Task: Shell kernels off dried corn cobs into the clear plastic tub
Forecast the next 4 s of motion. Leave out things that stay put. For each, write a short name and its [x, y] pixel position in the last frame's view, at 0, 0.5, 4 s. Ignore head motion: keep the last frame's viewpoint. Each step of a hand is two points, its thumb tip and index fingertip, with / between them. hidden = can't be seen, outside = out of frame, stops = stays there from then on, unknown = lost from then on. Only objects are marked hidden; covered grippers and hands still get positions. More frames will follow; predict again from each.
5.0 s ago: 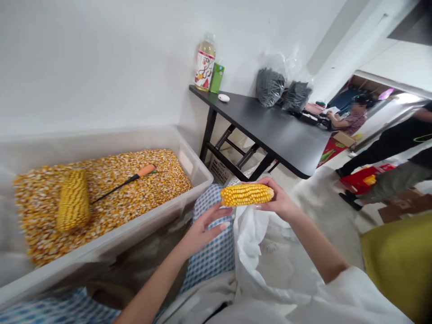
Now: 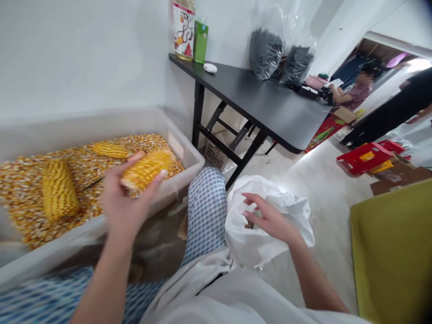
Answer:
short dried corn cob: [147, 170] [86, 179] [86, 179]
white plastic bag: [267, 221] [269, 215] [279, 210]
left hand: [160, 176]/[133, 159] [230, 230]/[239, 228] [257, 254]/[254, 252]
right hand: [246, 213]/[241, 196] [248, 252]/[245, 255] unknown

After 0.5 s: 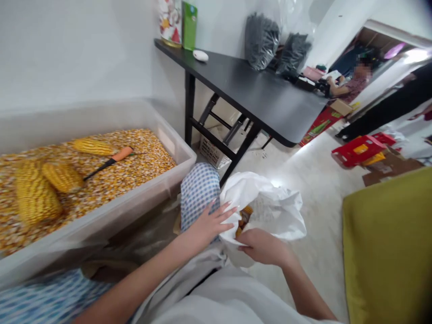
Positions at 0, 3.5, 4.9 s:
white plastic bag: [262, 212] [273, 206] [264, 203]
left hand: [222, 228]/[232, 226] [249, 251]/[247, 249] [243, 245]/[241, 247]

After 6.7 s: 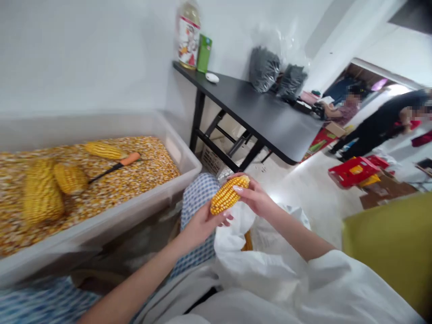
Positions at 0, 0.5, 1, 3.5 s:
plump dried corn cob: [229, 194] [28, 207] outside [24, 220]
left hand: [227, 212]/[228, 203] [34, 222]/[23, 212] outside [231, 217]/[217, 204]
right hand: [237, 189]/[232, 179] outside/[20, 174] outside [275, 210]/[284, 192]

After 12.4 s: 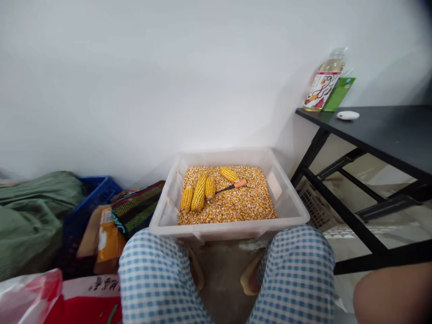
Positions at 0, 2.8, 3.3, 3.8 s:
short dried corn cob: [210, 187] [210, 187] [210, 187] [215, 179]

